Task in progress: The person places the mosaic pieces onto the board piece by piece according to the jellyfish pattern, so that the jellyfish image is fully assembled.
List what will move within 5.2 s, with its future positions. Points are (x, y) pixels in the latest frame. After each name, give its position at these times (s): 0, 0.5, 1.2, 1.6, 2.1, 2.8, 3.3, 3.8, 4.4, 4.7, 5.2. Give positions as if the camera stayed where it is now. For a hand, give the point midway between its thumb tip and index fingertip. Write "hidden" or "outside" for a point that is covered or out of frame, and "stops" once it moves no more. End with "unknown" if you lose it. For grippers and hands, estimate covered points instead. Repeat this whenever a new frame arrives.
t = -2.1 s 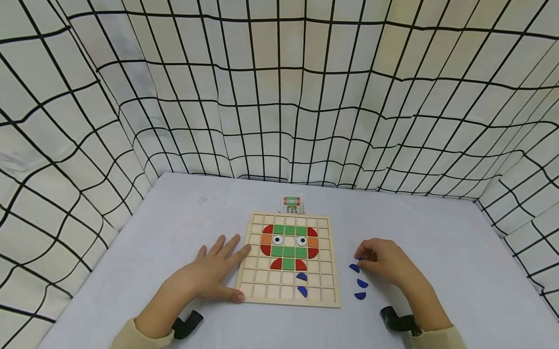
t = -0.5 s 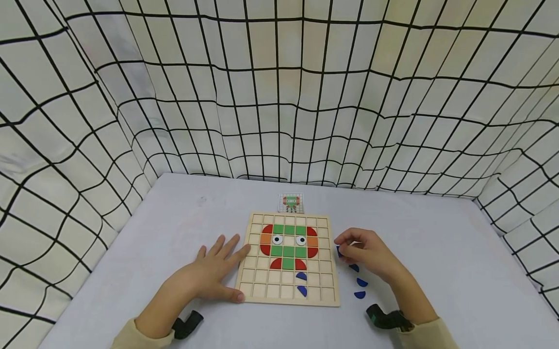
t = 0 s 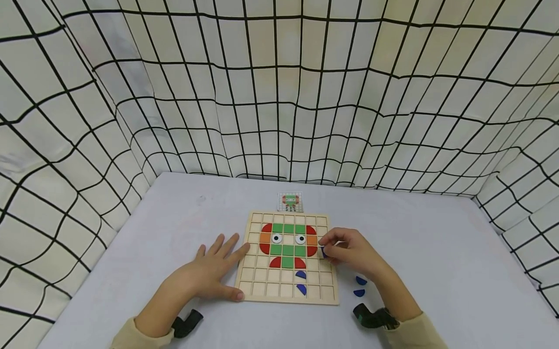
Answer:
blue semicircle mosaic piece: (323, 252) (308, 257) (290, 268) (284, 275) stops
right hand: (310, 246) (294, 251) (280, 263) (275, 270) (271, 272) (271, 267) (294, 250) (326, 243) (343, 251) (344, 257) (342, 267)

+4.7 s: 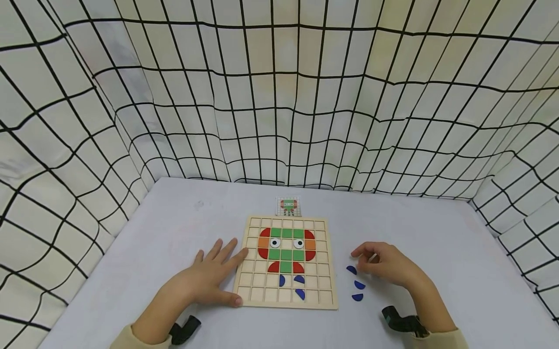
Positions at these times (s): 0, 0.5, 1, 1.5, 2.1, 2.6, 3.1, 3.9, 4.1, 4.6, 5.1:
blue semicircle mosaic piece: (351, 269) (351, 269) (351, 271) (346, 257) (337, 250) (326, 253) (305, 263) (281, 294) stops
right hand: (342, 261) (340, 271) (338, 271) (333, 254) (325, 245) (314, 247) (292, 258) (269, 290) stops

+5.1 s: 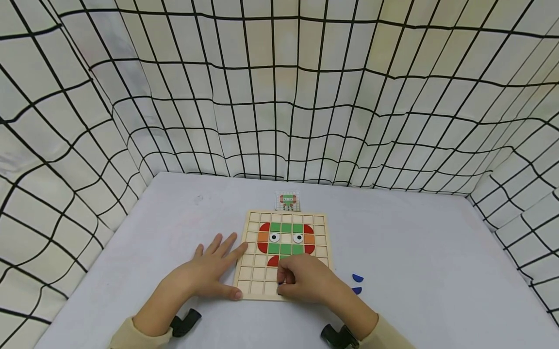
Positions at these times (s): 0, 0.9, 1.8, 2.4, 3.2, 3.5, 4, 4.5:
blue semicircle mosaic piece: (357, 278) (357, 278) (347, 256) (347, 251) (351, 252) (347, 244) (331, 239) (308, 249)
blue semicircle mosaic piece: (356, 290) (356, 290) (349, 268) (345, 256) stops
right hand: (270, 286) (328, 251) (331, 261) (336, 251) (337, 253) (334, 244) (319, 235) (296, 244)

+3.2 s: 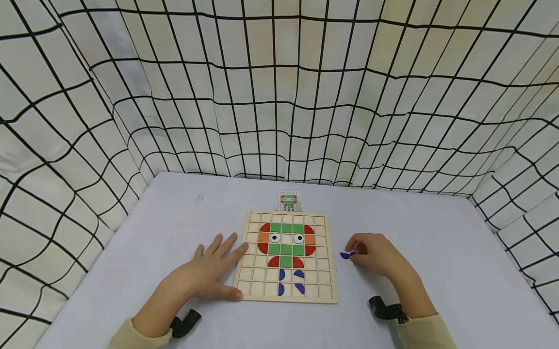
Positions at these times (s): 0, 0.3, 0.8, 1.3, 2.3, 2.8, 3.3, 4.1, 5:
blue semicircle mosaic piece: (352, 253) (348, 245) (332, 240) (308, 249) (276, 268) (271, 274) stops
right hand: (338, 254) (334, 245) (320, 235) (297, 244) (265, 266) (261, 271) (260, 271) (304, 241) (329, 252)

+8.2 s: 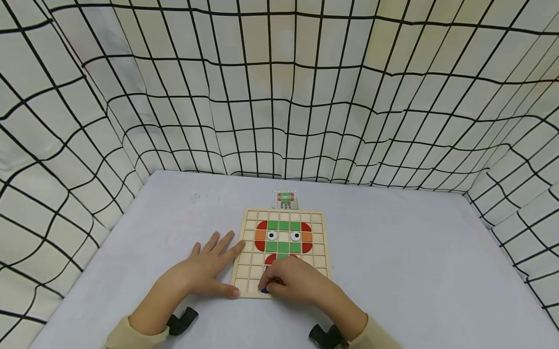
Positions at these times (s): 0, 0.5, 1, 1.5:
right hand: (254, 286) (257, 275) (257, 286) unknown

